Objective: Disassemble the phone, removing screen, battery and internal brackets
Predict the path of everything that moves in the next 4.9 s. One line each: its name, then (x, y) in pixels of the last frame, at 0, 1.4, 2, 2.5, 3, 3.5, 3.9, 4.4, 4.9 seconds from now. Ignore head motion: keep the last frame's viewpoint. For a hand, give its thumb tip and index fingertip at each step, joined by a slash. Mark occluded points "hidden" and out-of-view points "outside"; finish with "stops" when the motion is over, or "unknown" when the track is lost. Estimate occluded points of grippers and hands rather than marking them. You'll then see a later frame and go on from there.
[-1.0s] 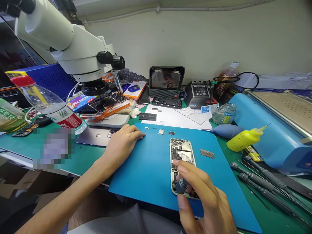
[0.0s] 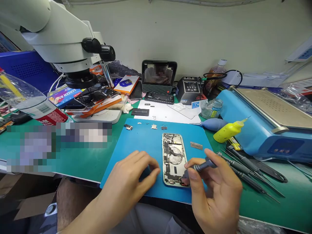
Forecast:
blue-gray precision screwdriver: (201, 167) (183, 174) (184, 173) (184, 174) (184, 172) (195, 166) (219, 172) (210, 175) (208, 175)
left hand: (155, 166)/(155, 172) (140, 131)/(141, 133) (137, 130)/(139, 130) (139, 131)/(140, 132) (139, 133)/(142, 135) (173, 177)/(173, 177) (158, 160)/(160, 165) (125, 134)/(122, 144) (136, 124)/(136, 127)
right hand: (188, 169)/(200, 150) (178, 176)/(182, 161) (179, 173)/(180, 159) (178, 174)/(180, 161) (185, 177)/(184, 156) (185, 169)/(198, 148) (207, 172)/(224, 155) (200, 175)/(211, 158) (196, 175)/(207, 164)

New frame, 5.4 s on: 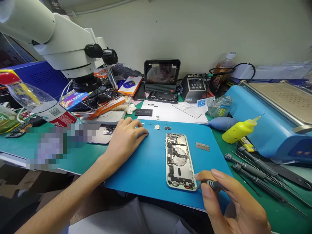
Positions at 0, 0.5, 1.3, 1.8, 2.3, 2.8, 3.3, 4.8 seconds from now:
blue-gray precision screwdriver: (214, 185) (214, 184) (212, 181) (216, 179) (214, 181) (211, 184) (212, 179) (230, 178)
left hand: (145, 133)/(147, 134) (143, 129)/(147, 133) (172, 167)/(172, 170) (174, 169)/(174, 173) (174, 169)/(174, 173) (173, 168)/(175, 173) (185, 177)/(184, 181) (144, 131)/(146, 133)
right hand: (204, 181)/(209, 173) (202, 181)/(209, 169) (205, 183)/(211, 167) (203, 178)/(211, 163) (200, 177)/(208, 165) (205, 187)/(209, 170) (202, 180)/(212, 162) (216, 173)/(228, 159)

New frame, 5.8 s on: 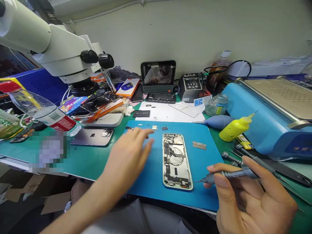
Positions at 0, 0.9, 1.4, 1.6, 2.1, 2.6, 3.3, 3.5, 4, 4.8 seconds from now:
opened white phone chassis: (176, 161) (165, 158) (167, 161) (166, 161) (168, 161) (168, 160) (166, 158) (166, 158) (165, 158) (173, 171)
blue-gray precision screwdriver: (227, 175) (222, 169) (177, 168) (172, 170) (172, 169) (172, 172) (163, 178) (162, 174) (170, 174) (188, 163)
left hand: (153, 141)/(153, 134) (151, 176)/(149, 148) (149, 184)/(147, 159) (150, 185)/(146, 161) (151, 185)/(150, 178) (151, 184)/(149, 180) (149, 182)/(149, 177) (151, 184)/(149, 177) (151, 186)/(149, 175) (162, 173)/(163, 177)
right hand: (214, 169)/(231, 156) (210, 166)/(229, 149) (167, 171)/(172, 152) (164, 175)/(168, 154) (162, 171)/(165, 152) (162, 174)/(163, 157) (159, 177)/(151, 168) (168, 178)/(155, 159) (163, 179)/(165, 157) (187, 164)/(195, 143)

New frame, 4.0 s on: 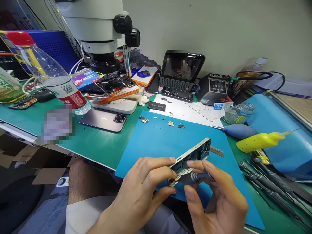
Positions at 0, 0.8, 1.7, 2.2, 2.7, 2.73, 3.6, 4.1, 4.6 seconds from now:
opened white phone chassis: (191, 160) (195, 174) (195, 174) (195, 174) (192, 175) (191, 174) (203, 168) stops
blue-gray precision screwdriver: (195, 177) (219, 170) (235, 172) (235, 173) (245, 181) (252, 182) (263, 196) stops
metal tweezers: (281, 185) (281, 185) (281, 185) (281, 185) (281, 185) (281, 185) (281, 185) (279, 180) (275, 199)
left hand: (172, 185)/(174, 175) (184, 174)/(183, 178) (170, 127)/(169, 129) (169, 125)/(170, 129) (176, 178)/(182, 163) (177, 183)/(182, 167) (211, 198)/(201, 196) (201, 198)/(208, 197) (198, 194)/(202, 196)
right hand: (185, 181)/(202, 161) (220, 172)/(232, 152) (232, 175)/(256, 158) (234, 176)/(256, 160) (244, 185)/(254, 164) (249, 187)/(257, 165) (293, 186)/(270, 179) (283, 177)/(276, 182) (269, 190)/(250, 191)

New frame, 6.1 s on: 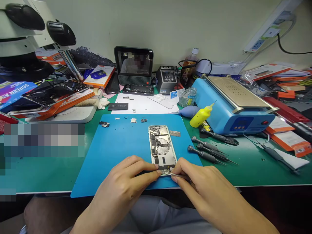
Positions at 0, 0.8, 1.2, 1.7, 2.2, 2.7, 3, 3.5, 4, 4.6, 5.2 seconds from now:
dark gray precision screwdriver: (213, 152) (213, 152) (213, 152) (213, 152) (213, 152) (215, 150) (232, 142) (171, 157) (169, 161) (170, 166) (169, 162)
metal tweezers: (176, 175) (176, 174) (177, 175) (245, 152) (243, 153) stops
left hand: (154, 177)/(162, 173) (154, 177)/(163, 174) (153, 176)/(163, 172) (149, 181)/(163, 172) (154, 174)/(163, 169) (151, 171)/(161, 168) (151, 170)/(161, 170) (152, 171)/(162, 168) (153, 171)/(161, 167) stops
right hand: (175, 172)/(176, 182) (175, 172)/(177, 182) (175, 173)/(176, 183) (235, 146)/(228, 143) (224, 145)/(216, 144) (212, 147)/(209, 147) (223, 140)/(223, 135) (166, 162)/(171, 144) (163, 164)/(165, 149) (166, 170)/(163, 152) (164, 166)/(167, 145)

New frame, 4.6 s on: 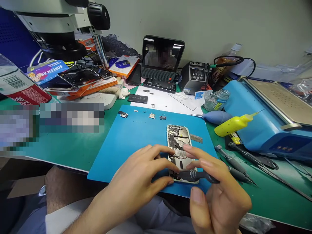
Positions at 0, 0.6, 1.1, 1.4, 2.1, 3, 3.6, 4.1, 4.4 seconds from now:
dark gray precision screwdriver: (196, 176) (195, 172) (219, 174) (207, 168) (203, 174) (200, 178) (199, 178) (202, 176) (204, 172)
left hand: (170, 174)/(178, 174) (171, 175)/(179, 173) (169, 168)/(173, 178) (164, 156)/(161, 174) (164, 157)/(163, 169) (129, 123)/(132, 125) (129, 123)/(133, 125) (154, 160)/(161, 161) (175, 165)/(178, 167)
right hand: (188, 178)/(196, 161) (186, 174)/(202, 153) (202, 171)/(228, 152) (195, 169)/(211, 150) (189, 171)/(204, 160) (191, 170)/(196, 172) (195, 177)/(203, 169) (201, 180)/(210, 165) (198, 177)/(216, 160)

